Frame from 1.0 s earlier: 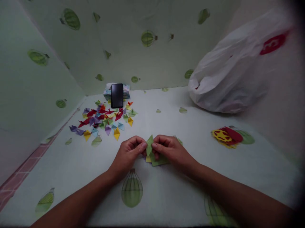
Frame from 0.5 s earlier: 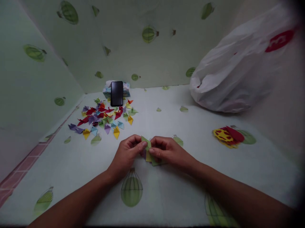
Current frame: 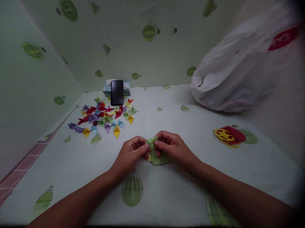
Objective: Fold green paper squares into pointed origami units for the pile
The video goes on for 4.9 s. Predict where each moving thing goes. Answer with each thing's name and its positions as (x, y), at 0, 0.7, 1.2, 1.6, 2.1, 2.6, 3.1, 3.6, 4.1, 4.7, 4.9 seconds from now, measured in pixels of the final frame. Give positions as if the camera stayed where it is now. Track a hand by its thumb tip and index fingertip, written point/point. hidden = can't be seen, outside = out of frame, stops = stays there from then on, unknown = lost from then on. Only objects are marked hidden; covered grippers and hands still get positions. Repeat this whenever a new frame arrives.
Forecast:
green origami paper piece: (151, 143) (150, 144) (150, 151) (149, 151) (149, 152) (150, 152) (152, 152) stops
left hand: (152, 145)/(148, 149) (153, 147)/(150, 151) (152, 144)/(151, 149) (150, 142)/(150, 148) (151, 144)/(150, 149) (152, 145)/(148, 151) (150, 144)/(151, 153) (152, 146)/(152, 153) (154, 146)/(150, 156) (153, 147)/(151, 153) (154, 148)/(153, 154)
right hand: (153, 142)/(156, 146) (151, 143)/(157, 150) (151, 146)/(158, 150) (150, 147)/(156, 151) (150, 146)/(155, 152) (150, 146)/(153, 153) (154, 142)/(157, 148) (154, 144)/(155, 150) stops

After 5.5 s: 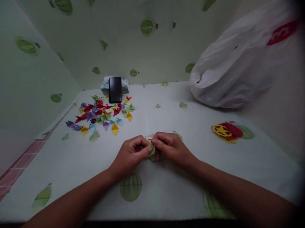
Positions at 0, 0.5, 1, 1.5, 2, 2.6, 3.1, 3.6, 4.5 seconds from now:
green origami paper piece: (151, 150) (151, 143) (148, 143) (148, 143) (149, 144) (149, 141) stops
left hand: (154, 148)/(149, 153) (152, 144)/(149, 148) (148, 139)/(148, 145) (147, 139)/(148, 146) (148, 140)/(148, 148) (150, 143)/(150, 146) (149, 141)/(147, 148) stops
right hand: (150, 140)/(155, 151) (154, 133)/(157, 145) (149, 142)/(155, 147) (150, 141)/(154, 147) (151, 141)/(154, 148) (151, 138)/(154, 146) (149, 141)/(154, 144) (147, 144)/(152, 144) (152, 144)/(151, 137)

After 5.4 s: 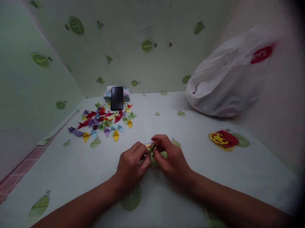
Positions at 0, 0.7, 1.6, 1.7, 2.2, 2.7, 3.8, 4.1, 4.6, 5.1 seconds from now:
left hand: (147, 154)/(149, 160) (151, 150)/(150, 153) (148, 152)/(150, 155) (148, 152)/(150, 155) (147, 153)/(151, 156) (147, 152)/(150, 155) (145, 153)/(148, 157) stops
right hand: (157, 151)/(152, 141) (155, 145)/(155, 143) (155, 144)/(155, 144) (154, 144)/(155, 144) (155, 145)/(156, 147) (155, 145)/(155, 148) (159, 147)/(159, 152) (159, 149)/(161, 155) (158, 147)/(157, 151) (158, 144)/(155, 147)

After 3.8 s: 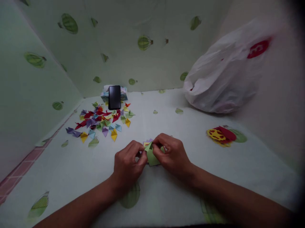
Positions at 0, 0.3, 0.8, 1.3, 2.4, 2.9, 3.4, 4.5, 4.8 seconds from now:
green origami paper piece: (149, 148) (148, 146) (147, 145) (147, 146) (146, 143) (147, 144) (145, 140) (144, 142) (144, 143)
left hand: (142, 151)/(145, 155) (142, 150)/(144, 154) (143, 149)/(144, 153) (143, 150)/(145, 154) (144, 146)/(144, 149) (145, 145)/(144, 149) (145, 145)/(145, 141) (144, 143)/(149, 140) (145, 144)/(149, 145)
right hand: (157, 145)/(156, 150) (157, 147)/(159, 153) (156, 145)/(155, 149) (155, 142)/(153, 145) (155, 144)/(152, 149) (151, 149)/(147, 145) (153, 148)/(150, 150) (150, 149)/(144, 151) (150, 150)/(142, 152)

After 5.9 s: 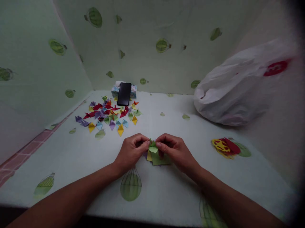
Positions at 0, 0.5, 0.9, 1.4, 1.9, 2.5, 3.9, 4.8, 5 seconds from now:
green origami paper piece: (153, 147) (154, 151) (153, 152) (151, 152) (152, 155) (152, 155) (157, 144) stops
left hand: (151, 142)/(151, 146) (153, 145)/(154, 149) (153, 145)/(152, 148) (153, 144)/(152, 149) (154, 147)/(152, 151) (156, 147)/(153, 151) (157, 151)/(155, 141) (152, 145)/(151, 150) (151, 143)/(148, 146)
right hand: (155, 144)/(156, 147) (154, 145)/(158, 148) (153, 145)/(156, 148) (154, 145)/(155, 148) (153, 146)/(157, 149) (153, 147)/(158, 150) (161, 137)/(164, 142) stops

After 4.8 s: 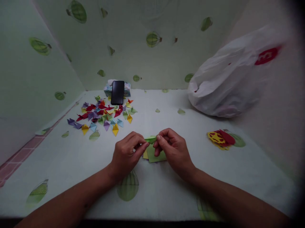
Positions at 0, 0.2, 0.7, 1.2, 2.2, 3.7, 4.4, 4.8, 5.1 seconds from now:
green origami paper piece: (151, 140) (150, 139) (147, 139) (145, 143) (144, 145) (147, 151) (150, 146) (150, 147) (150, 150)
left hand: (147, 143)/(146, 148) (146, 141)/(142, 145) (146, 137)/(143, 141) (144, 145)/(142, 139) (141, 147)/(143, 139) (145, 143)/(147, 145) (148, 139)/(151, 143) (150, 143)/(150, 145) (151, 145)/(150, 147)
right hand: (156, 136)/(159, 140) (154, 136)/(159, 141) (152, 141)/(156, 145) (150, 149)/(150, 154) (150, 152)/(150, 159) (148, 146)/(149, 148) (154, 141)/(157, 149) stops

